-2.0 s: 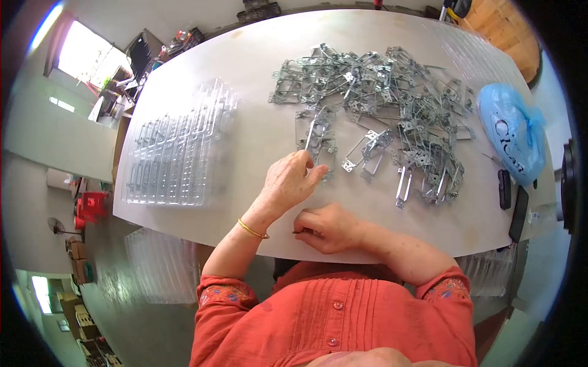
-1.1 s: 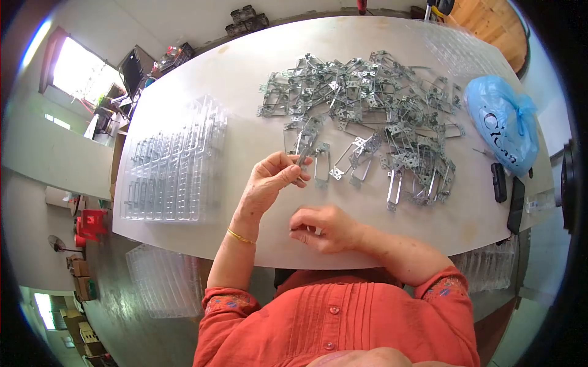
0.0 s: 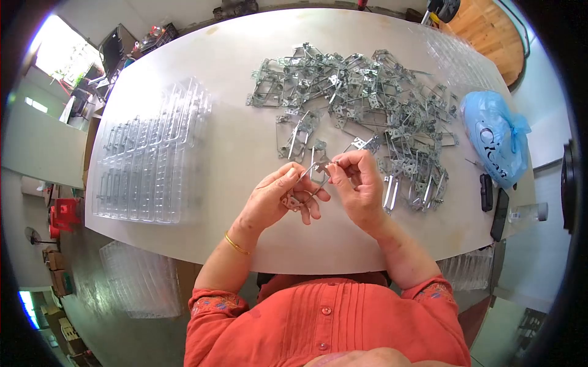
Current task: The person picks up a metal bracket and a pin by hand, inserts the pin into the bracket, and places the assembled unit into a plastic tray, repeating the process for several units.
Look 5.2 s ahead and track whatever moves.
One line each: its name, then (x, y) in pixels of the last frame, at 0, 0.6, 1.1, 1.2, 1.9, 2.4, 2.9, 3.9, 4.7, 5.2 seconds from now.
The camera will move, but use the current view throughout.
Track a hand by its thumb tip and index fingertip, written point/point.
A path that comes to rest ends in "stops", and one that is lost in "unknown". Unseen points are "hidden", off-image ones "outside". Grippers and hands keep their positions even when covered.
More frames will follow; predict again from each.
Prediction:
metal bracket: (307, 184) (309, 191) (307, 194) (307, 192) (308, 189) (320, 194) (296, 184) (317, 193) (317, 221) (300, 196)
thin metal pin: (330, 163) (330, 164) (323, 166) (320, 167) (316, 178) (328, 176) (334, 163) (331, 181) (326, 178) (323, 176)
left hand: (294, 168)/(307, 178) (300, 176)/(307, 188) (307, 189)/(313, 194) (307, 191)/(310, 192) (313, 204)/(312, 175) (315, 209)/(324, 180) (286, 183)/(315, 169) (304, 211)/(319, 189) (312, 243)/(329, 218) (293, 195)/(319, 180)
right hand: (332, 169)/(341, 165) (336, 171)/(346, 164) (332, 175)/(339, 173) (333, 173)/(338, 168) (325, 184)/(326, 180) (335, 176)/(339, 170) (340, 172)/(348, 165) (332, 185)/(320, 180) (334, 184)/(336, 189) (332, 184)/(336, 176)

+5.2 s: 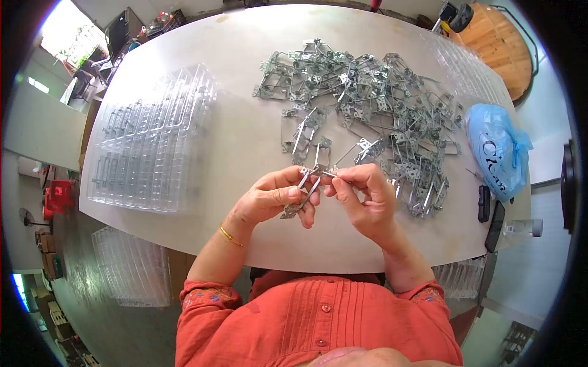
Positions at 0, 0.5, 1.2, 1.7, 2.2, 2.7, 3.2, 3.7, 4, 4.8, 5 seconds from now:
metal bracket: (304, 193) (312, 186) (291, 172) (303, 178) (309, 184) (313, 182) (313, 177) (319, 182) (320, 189) (302, 175) (306, 177)
thin metal pin: (329, 174) (326, 180) (321, 177) (322, 172) (326, 172) (341, 162) (335, 165) (330, 167) (328, 172) (347, 162) (339, 165)
left hand: (298, 191)/(324, 178) (306, 203)/(321, 179) (293, 184)/(291, 150) (303, 194)/(305, 161) (295, 171)/(302, 183) (294, 172)/(299, 182) (301, 184)/(302, 192) (311, 195)/(306, 198) (314, 203)/(309, 201) (286, 166)/(288, 178) (290, 171)/(292, 183)
right hand: (337, 183)/(343, 175) (334, 187)/(343, 187) (339, 174)/(339, 171) (336, 173)/(337, 168) (334, 179)/(338, 172) (349, 169)/(358, 167) (346, 172)/(351, 176) (345, 168)/(338, 171) (335, 178)/(331, 178) (352, 170)/(357, 163) (344, 173)/(350, 166)

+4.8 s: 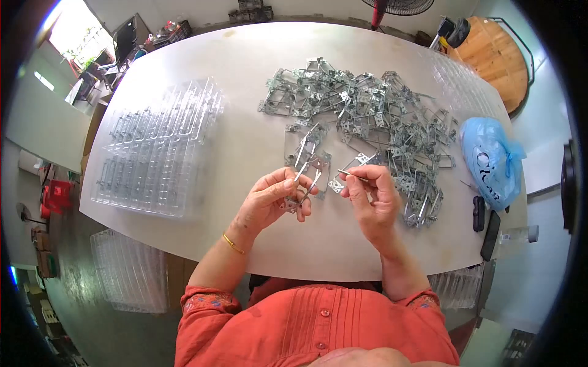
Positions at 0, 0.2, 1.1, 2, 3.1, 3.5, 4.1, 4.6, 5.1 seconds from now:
metal bracket: (304, 185) (308, 187) (314, 192) (317, 208) (311, 193) (312, 197) (319, 189) (330, 185) (322, 192)
thin metal pin: (346, 173) (339, 176) (337, 176) (331, 190) (334, 178) (329, 179) (337, 183) (353, 170) (346, 176)
left hand: (290, 176)/(291, 188) (294, 181)/(295, 193) (305, 201)/(303, 208) (313, 219)/(310, 220) (302, 192)/(308, 199) (308, 199)/(309, 208) (315, 205)/(309, 201) (304, 190)/(307, 173) (309, 192)/(306, 193)
right hand: (351, 181)/(356, 175) (344, 184)/(349, 177) (350, 174)/(345, 197) (342, 182)/(330, 192) (339, 185)/(347, 182) (340, 185)/(346, 187) (349, 185)/(346, 180) (364, 177)/(363, 174) (355, 182)/(355, 178)

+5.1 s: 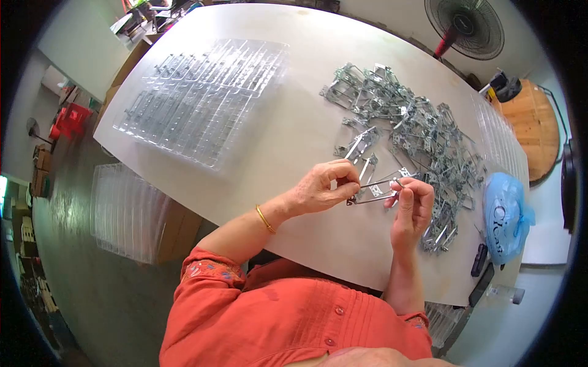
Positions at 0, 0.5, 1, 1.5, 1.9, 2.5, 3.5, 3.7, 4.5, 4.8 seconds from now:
metal bracket: (373, 191) (365, 163) (365, 162) (349, 172) (186, 72) (192, 64) hidden hidden hidden hidden
left hand: (359, 187)/(355, 187) (346, 164)/(344, 166) (347, 163)/(344, 163) (322, 172)/(320, 175) (185, 62)/(184, 69) (197, 62)/(195, 64) (284, 98)/(277, 94) (357, 185)/(350, 177) (369, 175)/(368, 168) (361, 138)/(362, 137)
right hand: (407, 192)/(407, 188) (354, 212)/(361, 213) (318, 223)/(322, 219) (251, 246)/(252, 240) (256, 244)/(264, 240) (260, 243)/(268, 238) (263, 237)/(265, 230) (265, 235)/(261, 227) (291, 254)/(292, 249) (292, 261)/(296, 251)

